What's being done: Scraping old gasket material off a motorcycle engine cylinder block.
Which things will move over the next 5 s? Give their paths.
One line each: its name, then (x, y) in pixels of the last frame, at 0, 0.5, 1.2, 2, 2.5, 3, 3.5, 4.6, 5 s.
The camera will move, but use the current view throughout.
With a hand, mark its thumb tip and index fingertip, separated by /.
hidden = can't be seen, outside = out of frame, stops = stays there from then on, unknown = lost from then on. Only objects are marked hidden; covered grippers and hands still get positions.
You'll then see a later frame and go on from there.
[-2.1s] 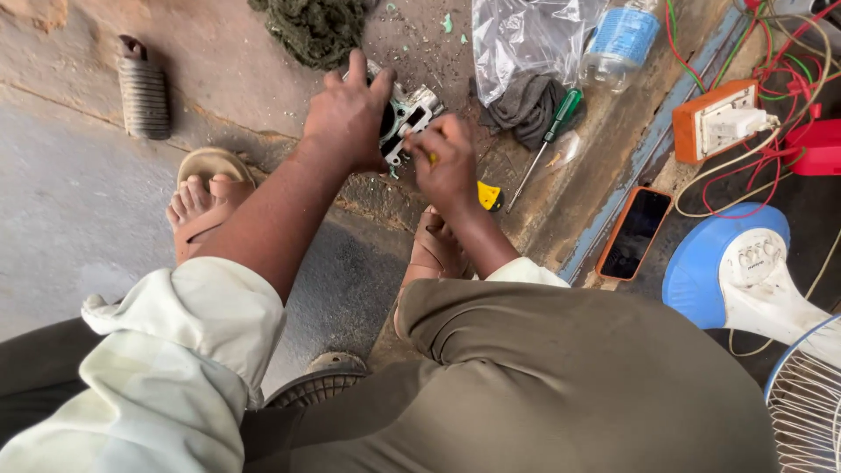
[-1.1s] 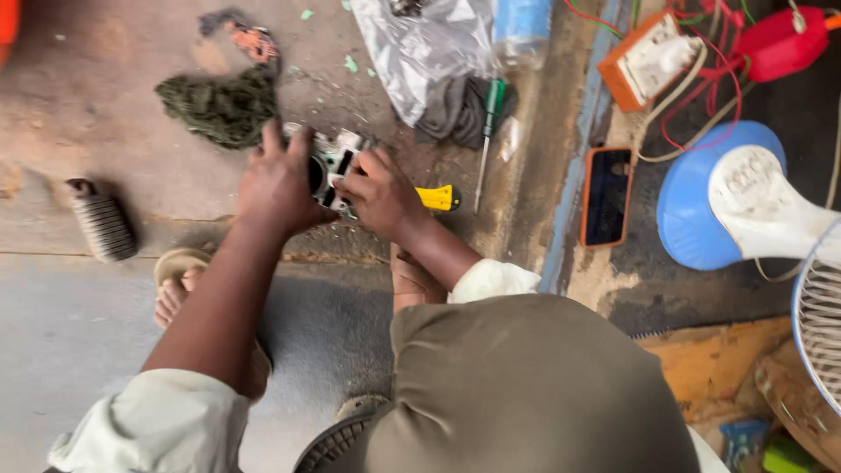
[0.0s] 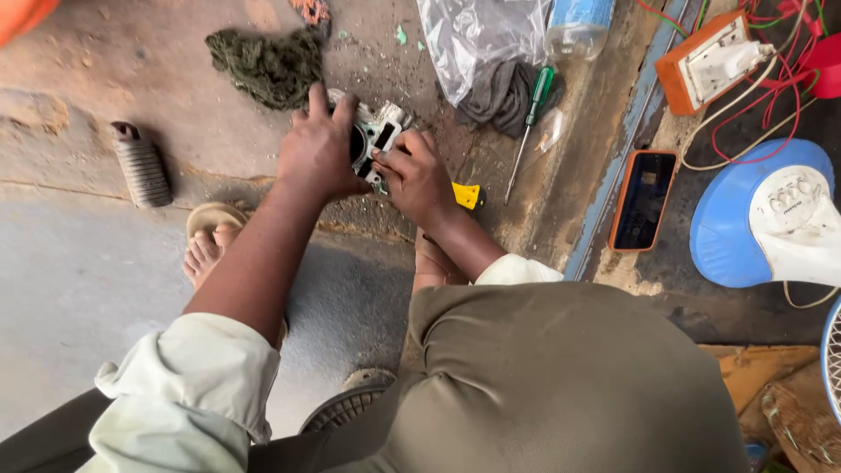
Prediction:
yellow utility knife: (428, 177) (427, 180) (431, 181) (433, 179) (428, 181) (427, 186) (420, 177) (412, 170) (409, 167)
left hand: (365, 199)/(349, 102) (368, 199)/(353, 103) (371, 202)/(353, 105) (375, 200)/(358, 103) (374, 204)/(353, 105) (372, 207)/(357, 114) (375, 167)/(371, 109) (377, 154)/(372, 107) (377, 152)/(370, 105)
right hand: (377, 165)/(377, 155) (371, 163)/(379, 159) (382, 164)/(383, 157) (377, 163)/(394, 169) (374, 170)/(378, 162) (377, 167)/(379, 164) (386, 171)/(380, 149) stops

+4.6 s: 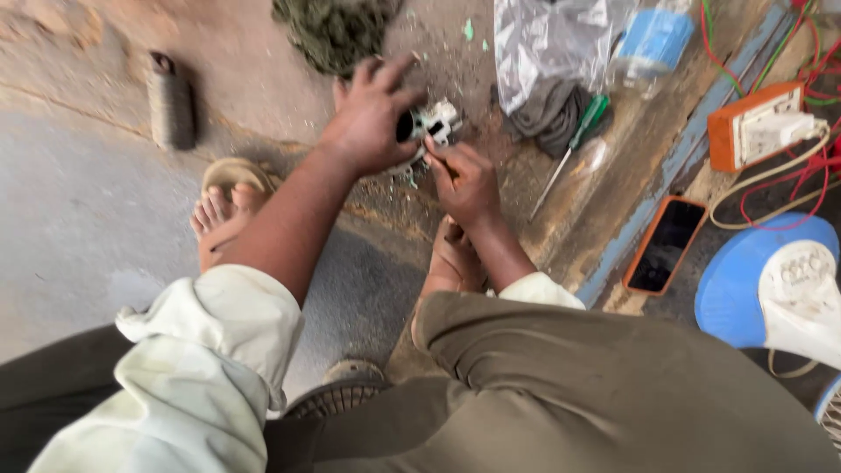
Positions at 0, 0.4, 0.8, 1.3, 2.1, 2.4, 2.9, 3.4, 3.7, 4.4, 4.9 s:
metal engine cylinder block: (415, 129) (416, 124) (417, 123) (421, 123) (424, 127) (423, 129) (419, 132) (402, 146) (417, 129) (481, 48) (476, 67)
yellow utility knife: (448, 167) (446, 164) (444, 162) (446, 160) (451, 159) (450, 161) (458, 170) (589, 168) (522, 59) (499, 160) (512, 121)
left hand: (415, 143)/(421, 93) (415, 141)/(417, 90) (413, 144)/(418, 94) (413, 147)/(414, 106) (416, 143)/(412, 102) (416, 146)/(415, 105) (423, 152)/(417, 106) (379, 167)/(416, 111) (395, 113)/(398, 86) (430, 74)/(507, 9) (448, 116)/(500, 43)
right hand: (429, 153)/(428, 137) (427, 153)/(424, 138) (427, 154)/(423, 140) (428, 151)/(426, 136) (433, 151)/(431, 135) (432, 154)/(431, 138) (434, 156)/(433, 138) (538, 180)/(518, 148) (521, 59)/(515, 58) (507, 124)/(496, 123) (503, 105)/(503, 91)

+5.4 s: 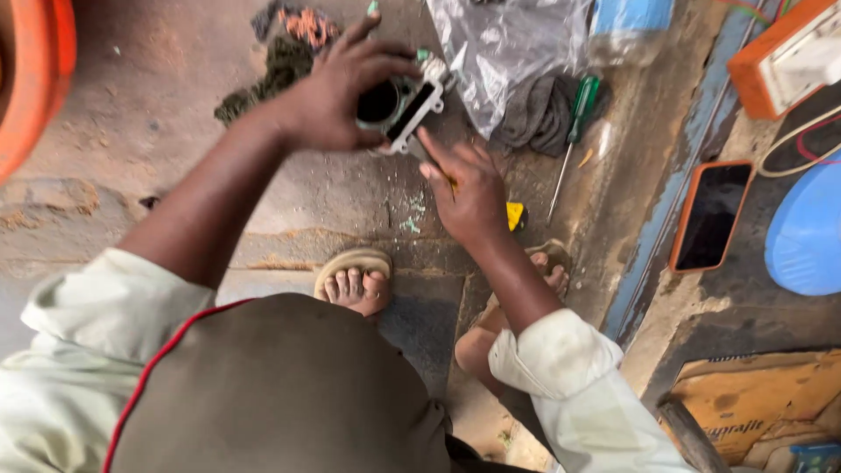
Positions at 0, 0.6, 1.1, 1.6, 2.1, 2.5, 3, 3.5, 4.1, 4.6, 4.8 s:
metal engine cylinder block: (394, 102) (403, 107) stops
left hand: (386, 148)/(420, 72) (389, 151)/(425, 84) (397, 150)/(422, 91) (390, 159)/(417, 97) (399, 152)/(415, 96) (402, 147)/(410, 98) (401, 146)/(415, 92) (408, 139)/(411, 96) stops
right hand: (424, 170)/(424, 131) (407, 157)/(407, 135) (403, 160)/(405, 140) (414, 159)/(413, 137) (413, 153)/(414, 135) (417, 153)/(418, 134) (417, 149)/(417, 128) (422, 143)/(420, 122) (422, 145)/(422, 124) stops

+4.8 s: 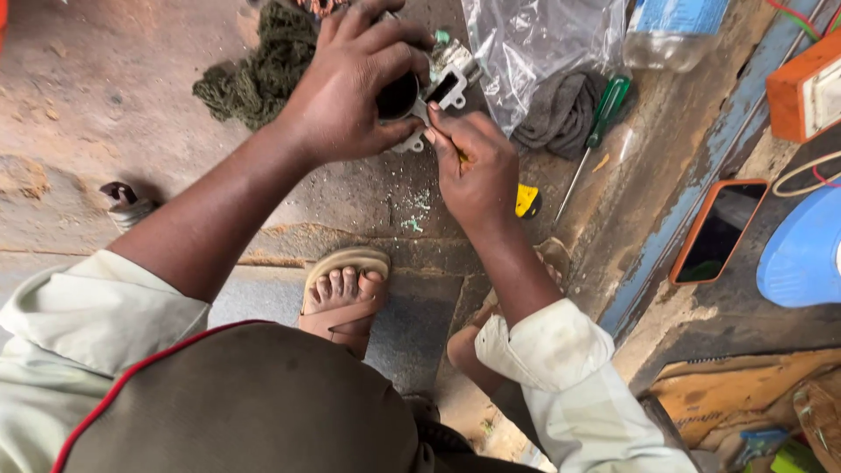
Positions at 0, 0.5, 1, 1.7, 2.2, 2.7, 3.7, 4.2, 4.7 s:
yellow utility knife: (472, 163) (474, 163) (471, 165) (470, 159) (471, 162) (470, 163) (464, 141) (456, 135) (441, 138)
left hand: (416, 119)/(420, 75) (418, 119)/(416, 83) (414, 119)/(417, 82) (410, 112)/(420, 71) (410, 115)/(421, 77) (407, 113)/(436, 48) (399, 116)/(434, 35) (402, 122)/(432, 46) (403, 119)/(429, 38)
right hand: (433, 136)/(433, 114) (434, 137)/(436, 117) (432, 136)/(433, 115) (426, 127)/(429, 99) (434, 132)/(435, 108) (427, 135)/(428, 112) (447, 116)/(452, 92) (450, 126)/(460, 114) (439, 137)/(451, 127)

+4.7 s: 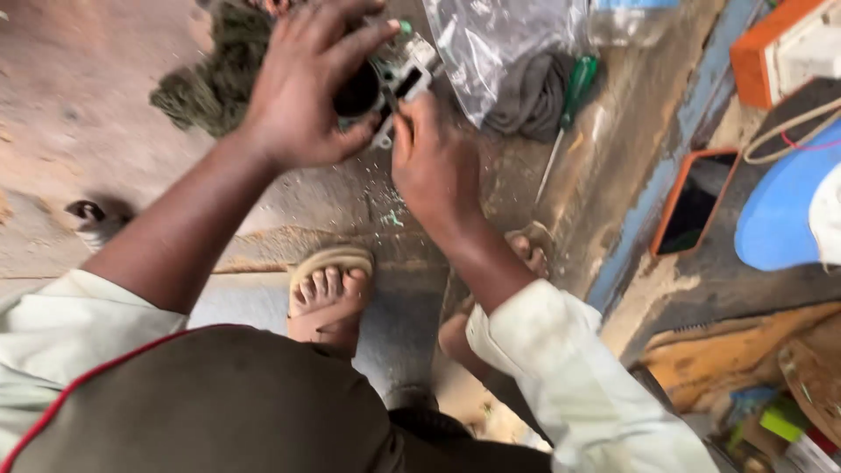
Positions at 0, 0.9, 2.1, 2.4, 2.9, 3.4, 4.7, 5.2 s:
metal engine cylinder block: (374, 87) (372, 81) (366, 87) (367, 86) (364, 90) (365, 88) (354, 93) (364, 91)
yellow utility knife: (407, 129) hidden hidden hidden hidden hidden (435, 139) (418, 151)
left hand: (368, 111)/(385, 25) (363, 110)/(379, 8) (360, 107)/(374, 34) (360, 107)/(374, 40) (356, 115)/(376, 44) (361, 109)/(374, 46) (357, 120)/(369, 48) (356, 119)/(379, 38)
right hand: (406, 127)/(417, 116) (407, 92)/(419, 89) (714, 255)/(721, 228) (706, 250)/(711, 217) (716, 250)/(728, 212) (715, 252)/(721, 217) (414, 124)/(407, 64) (393, 119)/(393, 86)

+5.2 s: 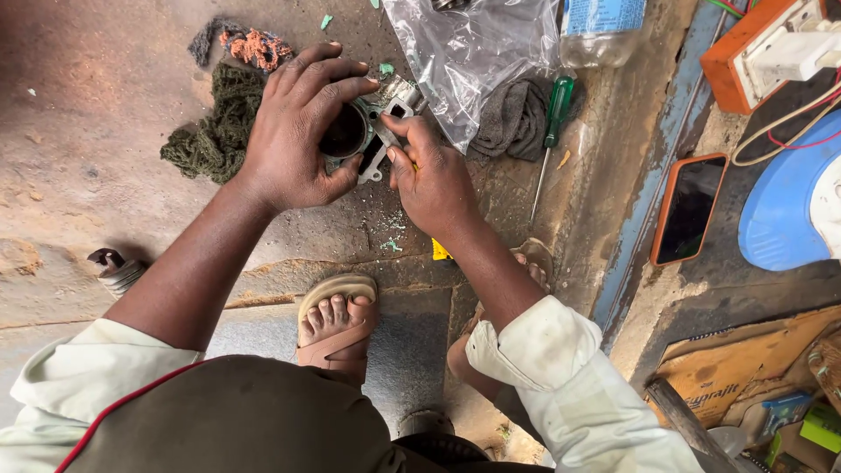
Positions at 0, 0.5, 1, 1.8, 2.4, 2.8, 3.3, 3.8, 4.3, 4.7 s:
yellow utility knife: (415, 177) (415, 182) (402, 198) (405, 205) (393, 210) stops
right hand: (390, 150)/(387, 120) (393, 152)/(386, 121) (391, 166)/(385, 139) (387, 160)/(385, 134) (379, 169)/(380, 153) (384, 168)/(384, 133) (384, 170)/(387, 137) (377, 165)/(381, 130) (383, 171)/(383, 137) (378, 172)/(378, 137)

